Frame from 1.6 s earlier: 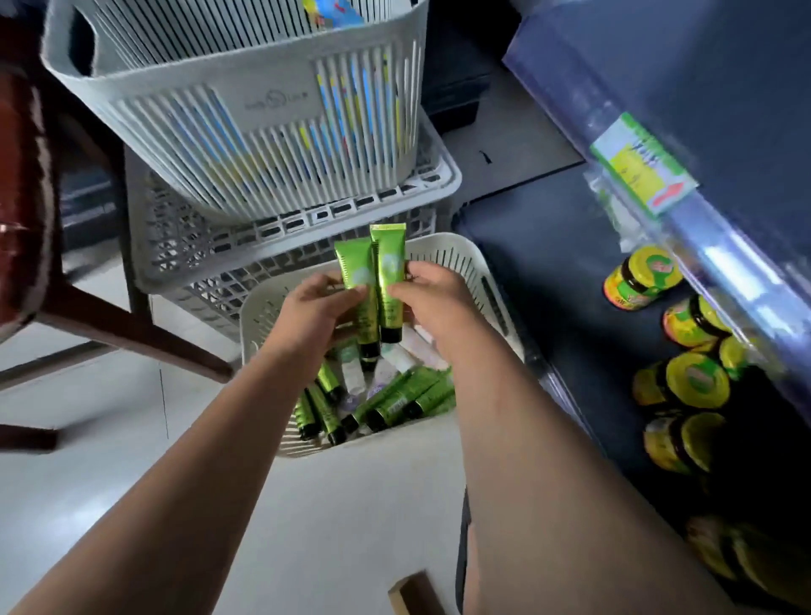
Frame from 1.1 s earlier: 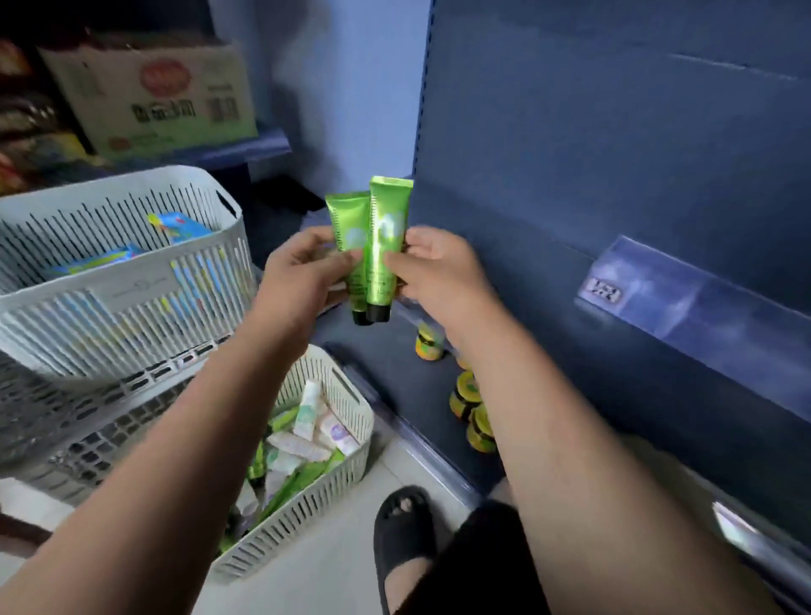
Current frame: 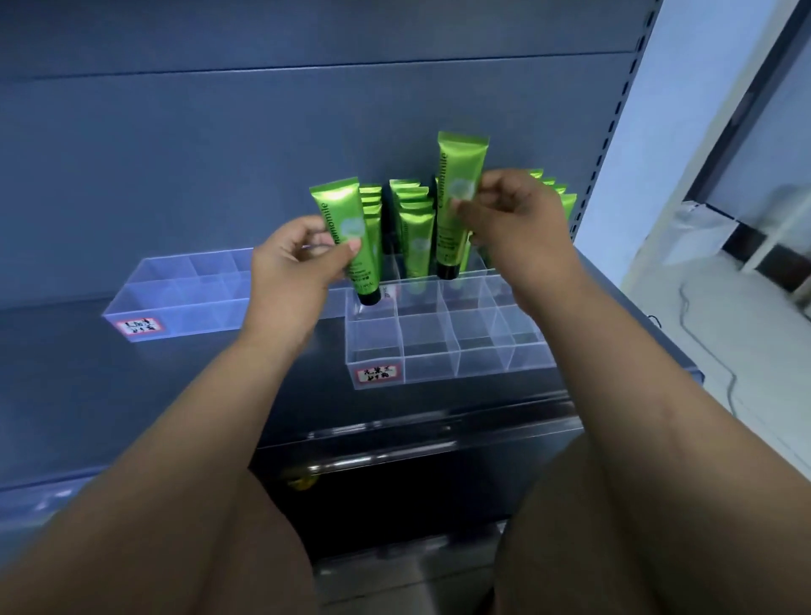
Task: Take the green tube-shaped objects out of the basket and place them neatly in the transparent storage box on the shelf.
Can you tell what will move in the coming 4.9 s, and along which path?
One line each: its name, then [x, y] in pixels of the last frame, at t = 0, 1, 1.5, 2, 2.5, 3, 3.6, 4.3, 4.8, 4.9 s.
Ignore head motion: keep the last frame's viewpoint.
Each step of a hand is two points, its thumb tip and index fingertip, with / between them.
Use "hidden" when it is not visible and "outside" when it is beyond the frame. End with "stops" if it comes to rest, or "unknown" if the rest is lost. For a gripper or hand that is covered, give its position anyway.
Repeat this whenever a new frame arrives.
green tube with black cap: [348, 238] [364, 273] stops
green tube with black cap: [456, 203] [424, 267] [425, 264] stops
left hand: [358, 242]/[340, 235] [369, 279]/[354, 269] [369, 276]/[356, 264] [373, 276]/[356, 262] [372, 274]/[355, 262] [373, 274]/[355, 260] [371, 275]/[355, 266] [344, 269]/[309, 256] outside outside
right hand: [455, 204]/[462, 205] [428, 272]/[439, 276] [432, 267]/[443, 274] [431, 263]/[439, 260] [430, 263]/[435, 257] [435, 263]/[441, 259] [436, 268]/[438, 258] [421, 260]/[436, 255] outside outside

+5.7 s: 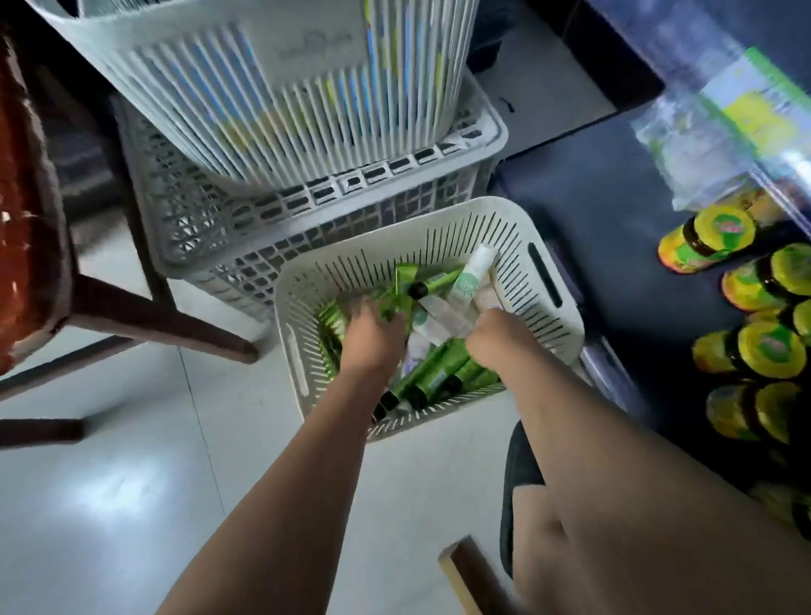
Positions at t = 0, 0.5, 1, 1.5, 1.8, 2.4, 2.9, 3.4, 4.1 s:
green tube with black cap: [402, 292] [407, 290] [393, 297] [452, 260] [680, 168] hidden hidden hidden hidden
green tube with black cap: hidden hidden [438, 339] [496, 234] [745, 122] hidden hidden hidden hidden
left hand: [402, 313]/[387, 308] [406, 301]/[395, 294] [393, 297]/[382, 289] [448, 265]/[447, 254] [660, 181]/[652, 149] unknown
right hand: [478, 333]/[475, 332] [435, 353]/[437, 351] [450, 324]/[461, 315] [498, 218]/[504, 227] [781, 41]/[736, 40] unknown

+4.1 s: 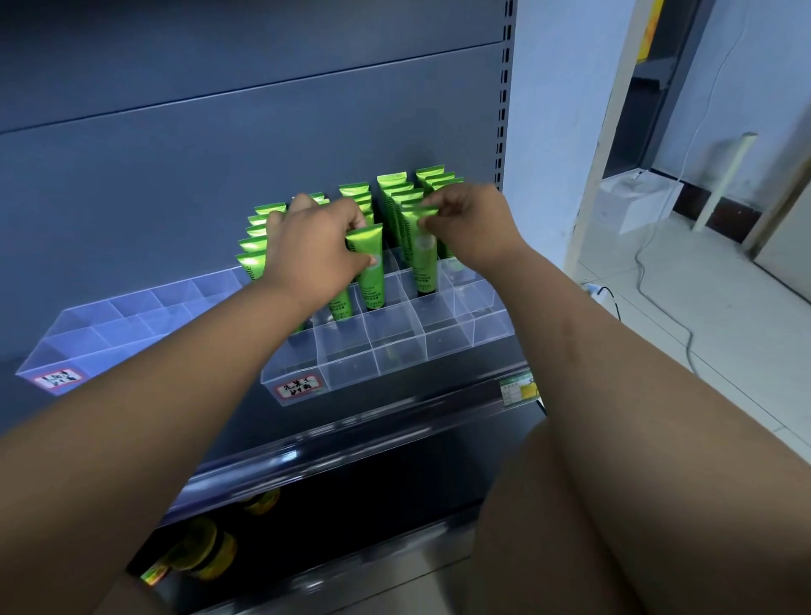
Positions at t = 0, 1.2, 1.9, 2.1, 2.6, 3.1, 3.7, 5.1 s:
left hand: [379, 256]/[359, 227] [378, 261]/[362, 230] [359, 238]/[359, 223] [365, 233]/[369, 225] [360, 227]/[366, 229] [362, 231]/[361, 229] [267, 250]/[228, 221] outside
right hand: [424, 220]/[423, 208] [433, 225]/[424, 211] [432, 222]/[421, 205] [431, 219]/[421, 207] [436, 217]/[418, 208] [427, 217]/[415, 205] [313, 229]/[328, 188] outside

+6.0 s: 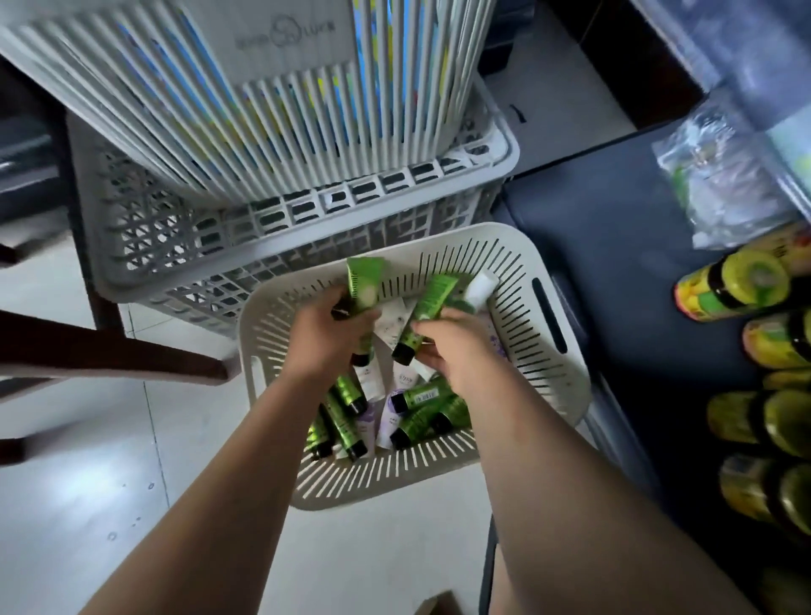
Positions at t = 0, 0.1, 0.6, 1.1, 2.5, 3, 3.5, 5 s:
green tube with black cap: [364, 304] [365, 309] [487, 307] hidden hidden hidden hidden hidden
green tube with black cap: [426, 316] [423, 311] [510, 287] hidden hidden hidden hidden hidden
left hand: [377, 311]/[366, 296] [383, 311]/[373, 303] [499, 283]/[491, 277] unknown
right hand: [405, 331]/[419, 322] [405, 326]/[418, 309] [510, 309]/[507, 276] unknown

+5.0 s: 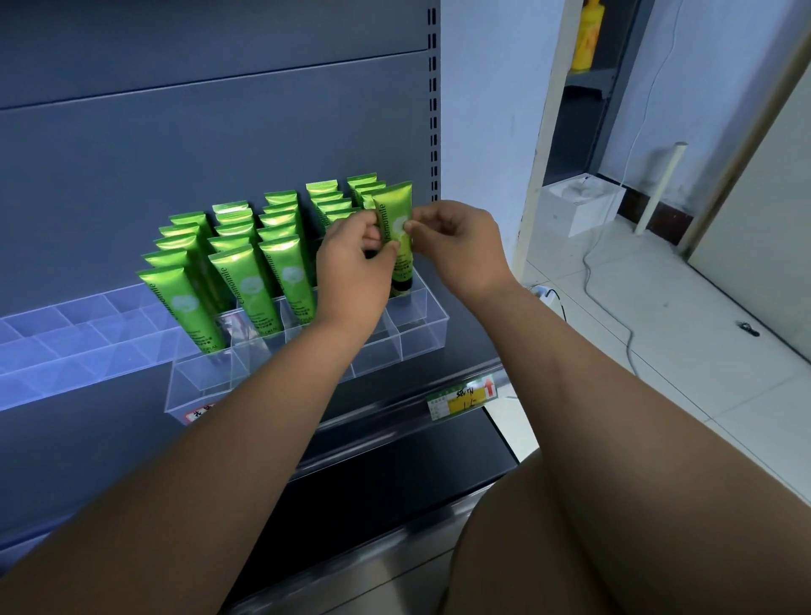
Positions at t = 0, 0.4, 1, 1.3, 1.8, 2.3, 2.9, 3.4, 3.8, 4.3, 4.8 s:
green tube with black cap: [397, 233] [400, 256] [404, 259] [380, 269] stops
left hand: [394, 245]/[385, 222] [399, 275]/[389, 264] [393, 268]/[380, 258] [310, 294]/[280, 271] outside unknown
right hand: [411, 228]/[407, 225] [414, 251]/[414, 253] [416, 254]/[422, 255] [350, 270]/[367, 270] outside outside outside unknown

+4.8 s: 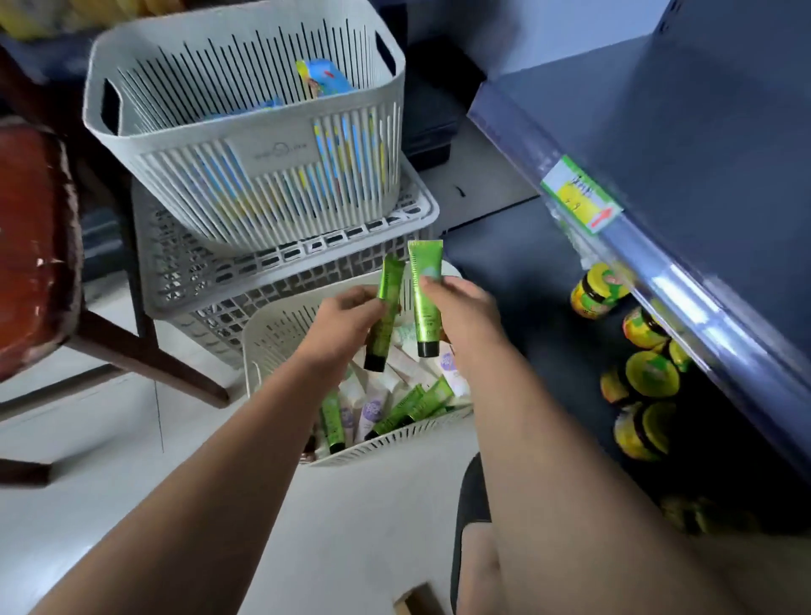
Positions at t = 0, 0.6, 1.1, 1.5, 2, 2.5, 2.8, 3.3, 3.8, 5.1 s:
left hand: [390, 309]/[396, 304] outside unknown
right hand: [419, 278]/[423, 290] outside unknown

